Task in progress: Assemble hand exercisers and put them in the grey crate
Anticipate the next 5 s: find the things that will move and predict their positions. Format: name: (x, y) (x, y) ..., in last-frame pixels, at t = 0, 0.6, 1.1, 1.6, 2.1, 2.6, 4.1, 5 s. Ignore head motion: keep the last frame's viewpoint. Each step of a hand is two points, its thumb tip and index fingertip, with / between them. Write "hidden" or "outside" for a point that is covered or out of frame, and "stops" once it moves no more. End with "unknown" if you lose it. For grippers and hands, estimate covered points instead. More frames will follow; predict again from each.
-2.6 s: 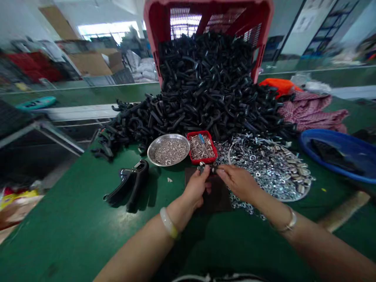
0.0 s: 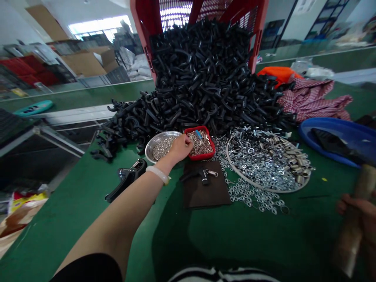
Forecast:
black exerciser handle with metal spring: (199, 175) (204, 176) (205, 176) (201, 175) (199, 173) (209, 154) (210, 159) (201, 165)
plain black exerciser handle: hidden hidden hidden hidden hidden hidden (173, 137) (188, 166)
wooden-handled hammer: hidden (298, 190) (283, 191) (234, 183) (290, 189) (328, 188) stops
left hand: (192, 144)/(192, 142) (205, 165)/(202, 167) (208, 169)/(205, 169) (207, 185)/(197, 169) (205, 181)/(196, 167) (219, 169)/(204, 149) (169, 118)/(166, 125) (184, 125)/(193, 138)

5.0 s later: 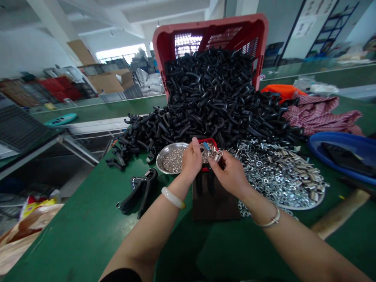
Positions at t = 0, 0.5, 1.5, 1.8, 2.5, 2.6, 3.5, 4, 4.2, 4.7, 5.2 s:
black exerciser handle with metal spring: (211, 176) (211, 176) (213, 182) (213, 180) (214, 178) (214, 180) (206, 187) (206, 187) (206, 187) (209, 188) (212, 189)
plain black exerciser handle: (199, 177) (200, 178) (199, 179) (200, 180) (211, 163) (211, 167) (209, 175) (209, 175) (209, 175) (214, 175) (216, 174)
left hand: (197, 139)/(204, 150) (200, 139)/(205, 150) (211, 149)/(211, 159) (210, 148)/(217, 154) (225, 188)/(206, 162) (223, 191)/(206, 166) (208, 166)/(204, 160) (206, 159)/(208, 156) (208, 172)/(209, 172) (211, 175)/(208, 176) (214, 181)/(210, 179)
right hand: (210, 159)/(211, 158) (211, 159)/(214, 161) (208, 168)/(212, 171) (208, 170)/(212, 173) (215, 166)/(205, 169) (215, 167)/(211, 178) (208, 155)/(207, 156) (213, 155)/(211, 157) (223, 165)/(218, 164) (226, 174)/(222, 174) (229, 173)/(224, 172)

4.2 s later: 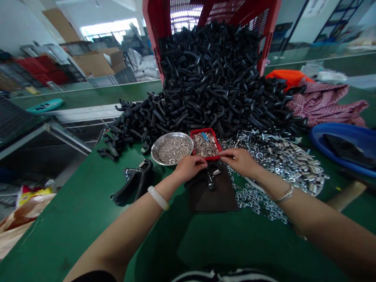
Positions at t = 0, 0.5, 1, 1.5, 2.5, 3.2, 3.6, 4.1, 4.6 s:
wooden-handled hammer: (347, 197) (347, 197) (347, 197) (347, 197) (347, 197) (347, 197) (347, 197) (337, 208) (366, 217)
left hand: (206, 164)/(207, 164) (209, 167)/(206, 167) (213, 173)/(208, 171) (217, 193)/(211, 168) (215, 193)/(210, 169) (214, 193)/(210, 169) (215, 193)/(210, 168) (219, 195)/(214, 162) (216, 199)/(212, 165)
right hand: (222, 157)/(217, 156) (225, 166)/(221, 166) (228, 165)/(223, 164) (230, 176)/(226, 175) (220, 166)/(220, 166) (220, 170)/(219, 170) (224, 174)/(219, 168) (323, 201)/(342, 192) (346, 208)/(371, 198)

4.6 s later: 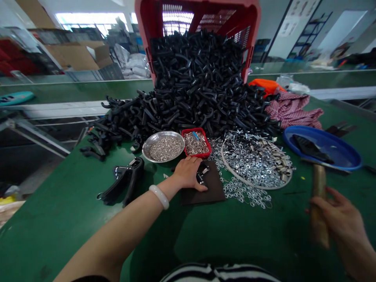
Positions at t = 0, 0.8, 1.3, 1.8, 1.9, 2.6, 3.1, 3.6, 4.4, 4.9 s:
black exerciser handle with metal spring: (200, 177) (198, 179) (199, 168) (194, 167) (195, 167) (195, 168) (196, 168) (195, 167) (191, 172) (191, 172)
plain black exerciser handle: (204, 164) (202, 166) (203, 176) (197, 183) (198, 182) (203, 181) (200, 181) (197, 183) stops
wooden-handled hammer: (319, 196) (292, 188) (313, 196) stops
small blue-handled tool: (195, 136) (195, 136) (195, 136) (195, 136) (195, 136) (194, 136) (214, 147) (215, 160) (196, 132) (185, 139)
left hand: (207, 191)/(203, 162) (205, 191)/(199, 163) (204, 178)/(199, 168) (196, 157)/(191, 168) (196, 160)/(190, 166) (203, 182)/(195, 159) (200, 178)/(195, 159) (195, 173)/(194, 159) (173, 156)/(172, 152) (166, 152)/(165, 152)
right hand: (307, 191)/(323, 182) (293, 210)/(299, 191) (261, 183)/(258, 169) (210, 168)/(209, 168) (210, 169)/(209, 170) (195, 141)/(195, 139) (206, 154)/(208, 151) (206, 165)/(209, 162) (198, 141)/(200, 140) (174, 151)/(173, 150)

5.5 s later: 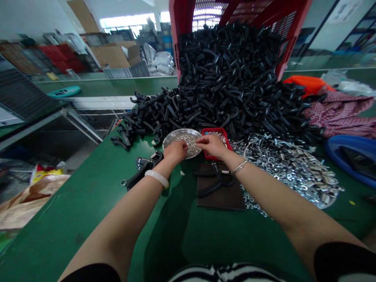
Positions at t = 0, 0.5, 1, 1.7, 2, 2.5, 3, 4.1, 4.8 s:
black exerciser handle with metal spring: (209, 172) (209, 172) (216, 170) (216, 173) (217, 173) (216, 173) (216, 173) (213, 171) (213, 171)
left hand: (188, 147)/(186, 148) (188, 149)/(187, 149) (215, 167)/(213, 166) (215, 168)/(213, 167) (215, 168)/(213, 167) (215, 168)/(213, 167) (218, 165)/(216, 166) (209, 166)/(211, 163) (210, 167)/(211, 165)
right hand: (198, 146)/(196, 143) (197, 144)/(194, 143) (227, 157)/(227, 156) (233, 170)/(231, 169) (235, 170)/(232, 168) (234, 172)/(228, 168) (232, 168)/(227, 162) (222, 175)/(220, 174) (225, 181)/(218, 177)

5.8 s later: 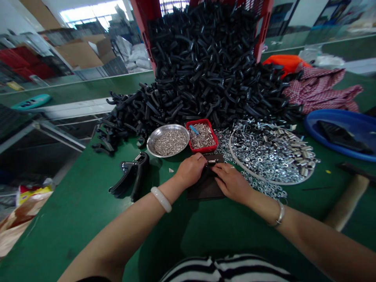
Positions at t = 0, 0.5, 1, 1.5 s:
wooden-handled hammer: (347, 201) (347, 201) (300, 189) (266, 180)
left hand: (204, 164)/(205, 164) (203, 165)/(206, 164) (208, 180)/(209, 168) (201, 179)/(207, 165)
right hand: (217, 177)/(210, 169) (233, 173)/(228, 161) unknown

